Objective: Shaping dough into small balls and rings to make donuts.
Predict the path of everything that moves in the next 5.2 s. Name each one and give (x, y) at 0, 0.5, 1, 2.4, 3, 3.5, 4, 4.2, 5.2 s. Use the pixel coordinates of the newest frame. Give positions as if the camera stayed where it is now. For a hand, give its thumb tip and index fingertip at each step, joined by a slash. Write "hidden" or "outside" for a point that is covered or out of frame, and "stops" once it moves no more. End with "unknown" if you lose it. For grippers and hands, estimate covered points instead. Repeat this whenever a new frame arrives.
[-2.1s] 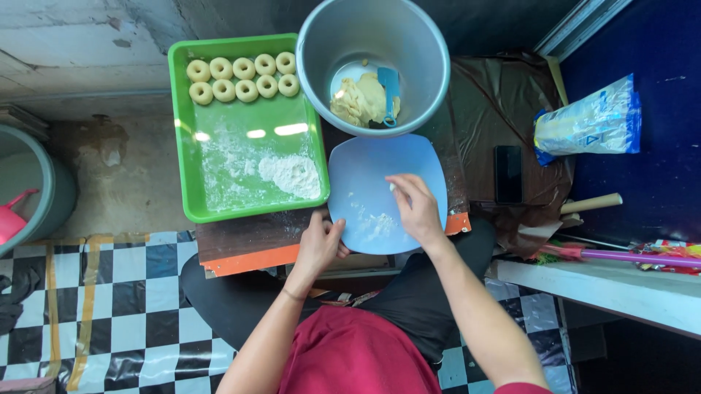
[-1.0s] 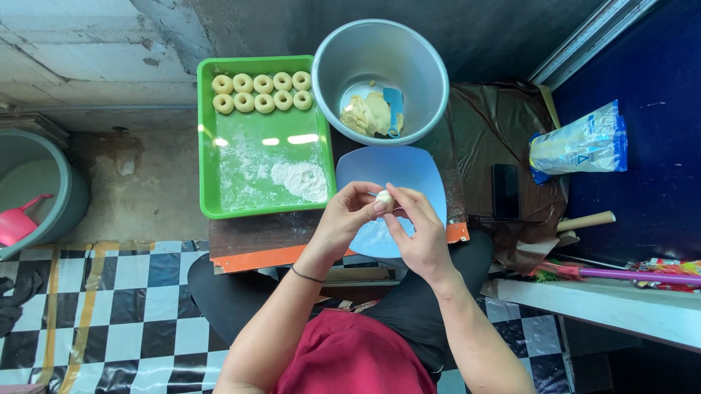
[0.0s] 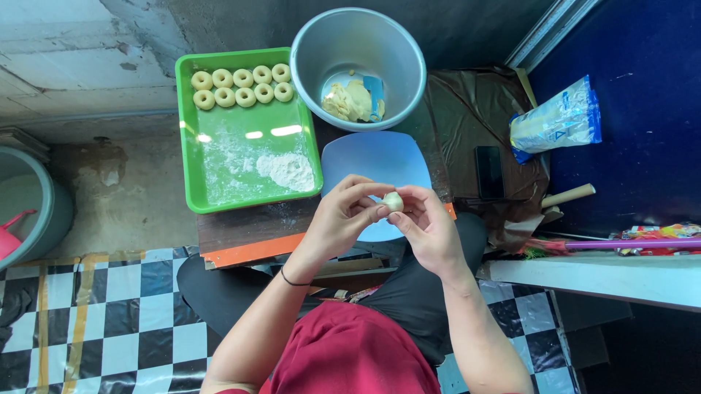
small piece of pale dough: (392, 202) (372, 192) (378, 185) (388, 180) (390, 186) (393, 182) (392, 184) (389, 183) (396, 187)
left hand: (387, 207)/(390, 188) (367, 188)/(363, 184) (374, 190)/(369, 181) (381, 185)/(380, 161) (385, 182)/(382, 176) (387, 184)/(385, 164) (387, 178)/(388, 171) (386, 181)/(386, 182) (385, 185)/(383, 182)
right hand: (390, 217)/(394, 188) (369, 206)/(372, 174) (380, 192)/(374, 165) (391, 193)/(393, 165) (386, 196)/(388, 170) (392, 193)/(397, 170) (389, 191)/(394, 173) (387, 192)/(389, 179) (395, 195)/(399, 176)

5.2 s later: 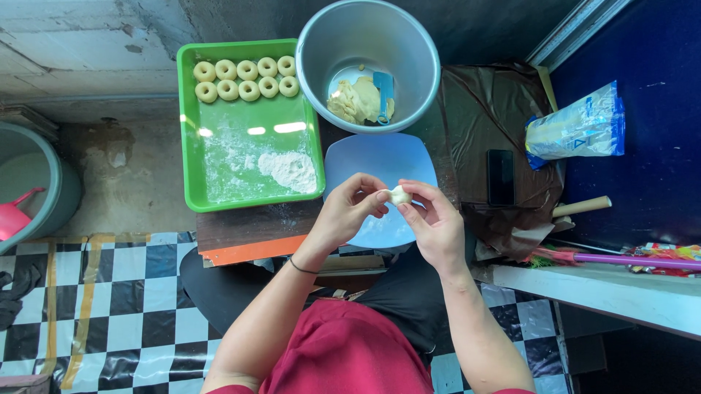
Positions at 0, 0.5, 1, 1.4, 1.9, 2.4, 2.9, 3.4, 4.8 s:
small piece of pale dough: (399, 196) (396, 188) (390, 178) (388, 178) (385, 179) (388, 179) (390, 180) (392, 180) hidden
left hand: (387, 193)/(386, 189) (380, 189)/(380, 185) (327, 225)/(329, 225) (338, 218)/(329, 211) (338, 215)/(329, 209) (340, 213)/(336, 212) (345, 213)/(341, 213) stops
right hand: (397, 205)/(403, 186) (402, 195)/(405, 179) (390, 181)/(383, 159) (382, 192)/(372, 177) (383, 183)/(380, 167) (372, 192)/(369, 177) (386, 196)/(378, 183) (387, 185)/(385, 169) (371, 186)/(371, 169)

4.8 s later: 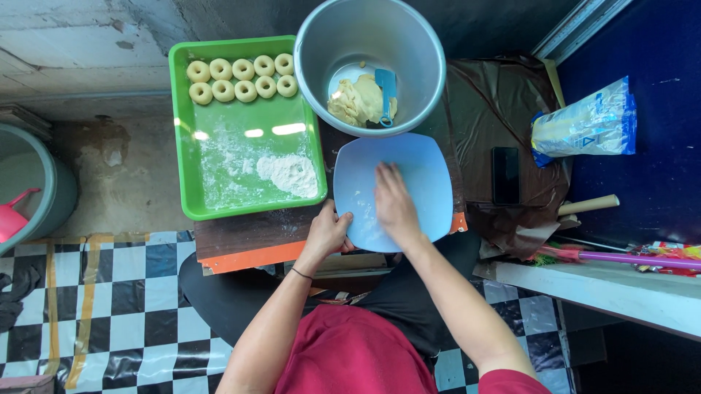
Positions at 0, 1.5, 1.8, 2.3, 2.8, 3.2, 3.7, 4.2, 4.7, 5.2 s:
small piece of pale dough: hidden hidden hidden (387, 193) (402, 179) (398, 179) (395, 171) (393, 174) stops
right hand: (374, 187)/(374, 169) (394, 196)/(388, 181) (378, 201)/(370, 187) (383, 199)/(378, 181) (398, 185)/(399, 171) (396, 187)/(391, 170) (395, 175)/(393, 158) (371, 193)/(370, 172) (401, 202)/(388, 178) (411, 197)/(389, 175)

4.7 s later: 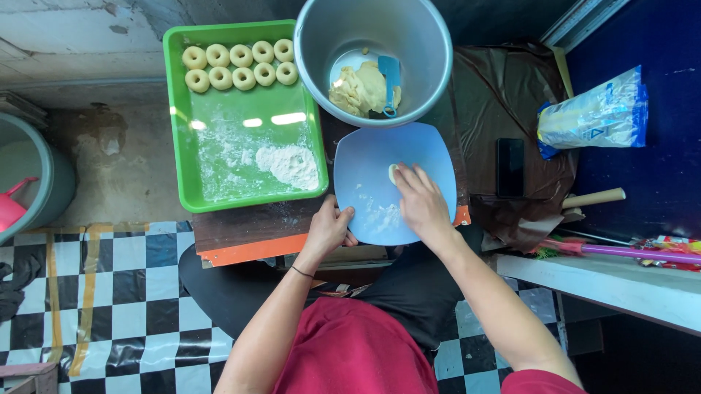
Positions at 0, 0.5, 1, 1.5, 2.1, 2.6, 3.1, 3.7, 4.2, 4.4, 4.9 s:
right hand: (405, 197)/(393, 173) (416, 192)/(394, 169) (418, 197)/(390, 178) (421, 200)/(400, 167) (411, 198)/(388, 171) (418, 201)/(400, 182) (415, 185)/(398, 170) (413, 182)/(398, 169) (418, 185)/(399, 174) (416, 178)/(405, 164) (408, 195)/(392, 178)

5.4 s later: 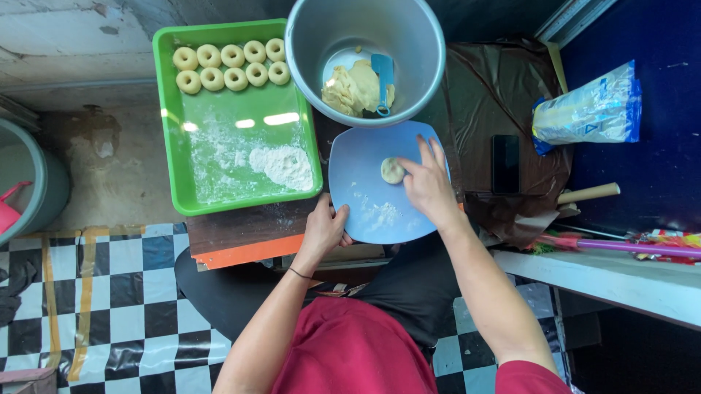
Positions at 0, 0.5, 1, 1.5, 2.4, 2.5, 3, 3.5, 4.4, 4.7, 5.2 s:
right hand: (412, 176)/(398, 160) (402, 184)/(386, 167) (412, 186)/(399, 170) (397, 188)/(383, 168) (404, 183)/(391, 168) (406, 179)/(396, 164) (403, 179)/(387, 163) (414, 193)/(397, 176) (402, 197)/(384, 176) (413, 197)/(392, 179) (401, 172)/(389, 162)

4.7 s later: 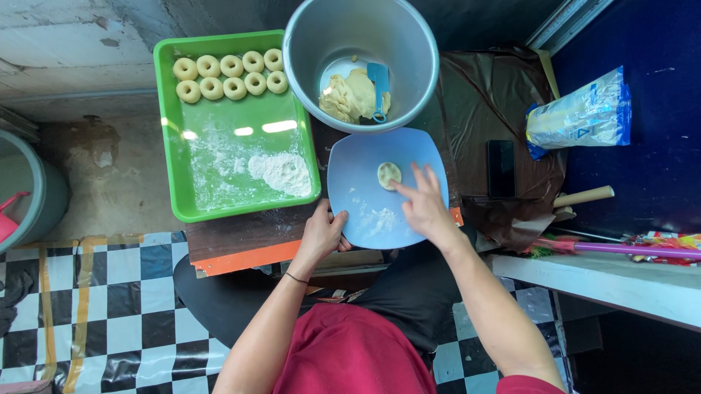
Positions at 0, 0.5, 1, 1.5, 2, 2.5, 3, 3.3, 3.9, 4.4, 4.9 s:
right hand: (412, 202)/(391, 184) (399, 178)/(387, 168) (402, 201)/(382, 183) (414, 183)/(398, 170) (400, 194)/(382, 180) (416, 197)/(398, 181) (399, 186)/(385, 172) (405, 205)/(385, 187) (412, 186)/(399, 168) (395, 196)/(378, 177) (413, 206)/(388, 191)

